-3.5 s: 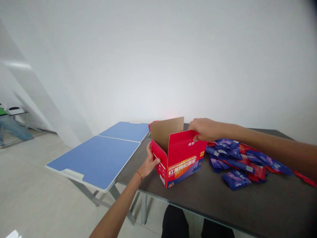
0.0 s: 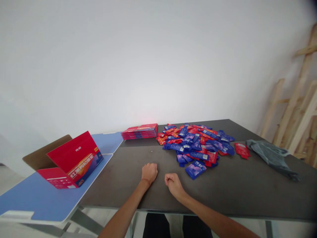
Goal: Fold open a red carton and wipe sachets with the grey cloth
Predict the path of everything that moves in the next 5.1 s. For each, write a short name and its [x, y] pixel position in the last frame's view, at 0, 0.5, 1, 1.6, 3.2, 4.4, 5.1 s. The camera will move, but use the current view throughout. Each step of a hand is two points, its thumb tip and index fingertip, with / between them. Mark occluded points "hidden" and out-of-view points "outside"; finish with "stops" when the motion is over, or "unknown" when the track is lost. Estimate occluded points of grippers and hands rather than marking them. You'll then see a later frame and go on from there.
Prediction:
grey cloth: [270, 156] [270, 156] [266, 159] [262, 163] [286, 172] [150, 147] [150, 154]
red sachet: [242, 151] [242, 151] [242, 151] [242, 151] hidden [149, 163] [149, 164]
left hand: [154, 166]/[154, 170] [154, 167]/[154, 170] [152, 167]/[153, 171] [161, 167]/[163, 169] [247, 148]/[245, 150] [148, 176]/[149, 177] [149, 176]/[151, 178]
right hand: [168, 184]/[168, 187] [227, 151]/[220, 147] unknown

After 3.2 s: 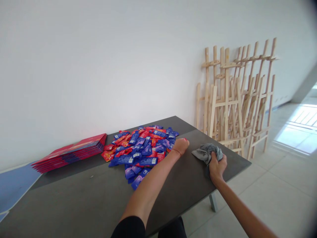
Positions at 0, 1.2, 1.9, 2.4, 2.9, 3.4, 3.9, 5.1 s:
grey cloth: [208, 155] [61, 187] [79, 190] [69, 208] [89, 182] [98, 178] [92, 183] [65, 219]
red sachet: hidden [89, 198] [90, 200] [90, 214] [87, 200] [88, 195] [85, 204] hidden
left hand: [185, 142]/[185, 143] [83, 223]/[87, 221] [84, 223]/[89, 222] [83, 223]/[88, 223] [82, 222]/[87, 221] [87, 208]/[76, 205] [86, 228]/[84, 221] [77, 233]/[85, 230]
right hand: [213, 153]/[216, 152] [93, 167]/[91, 162] [91, 186]/[89, 183] [88, 205]/[85, 205] [98, 176]/[98, 172] [108, 169]/[107, 167] [101, 172]/[102, 169] [83, 214]/[78, 216]

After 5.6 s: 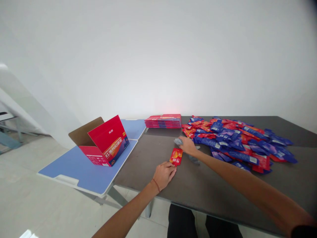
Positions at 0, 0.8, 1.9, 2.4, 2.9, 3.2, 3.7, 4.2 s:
grey cloth: [184, 145] [255, 191] [285, 193] outside outside outside outside outside
red sachet: [176, 157] [177, 157] hidden [169, 156] [182, 155] [189, 154] [204, 152] hidden
left hand: [176, 170]/[177, 171] [174, 164]/[175, 165] [186, 151]/[180, 148] unknown
right hand: [181, 144]/[178, 141] [262, 181]/[257, 173] [305, 188]/[300, 182] outside outside outside outside outside

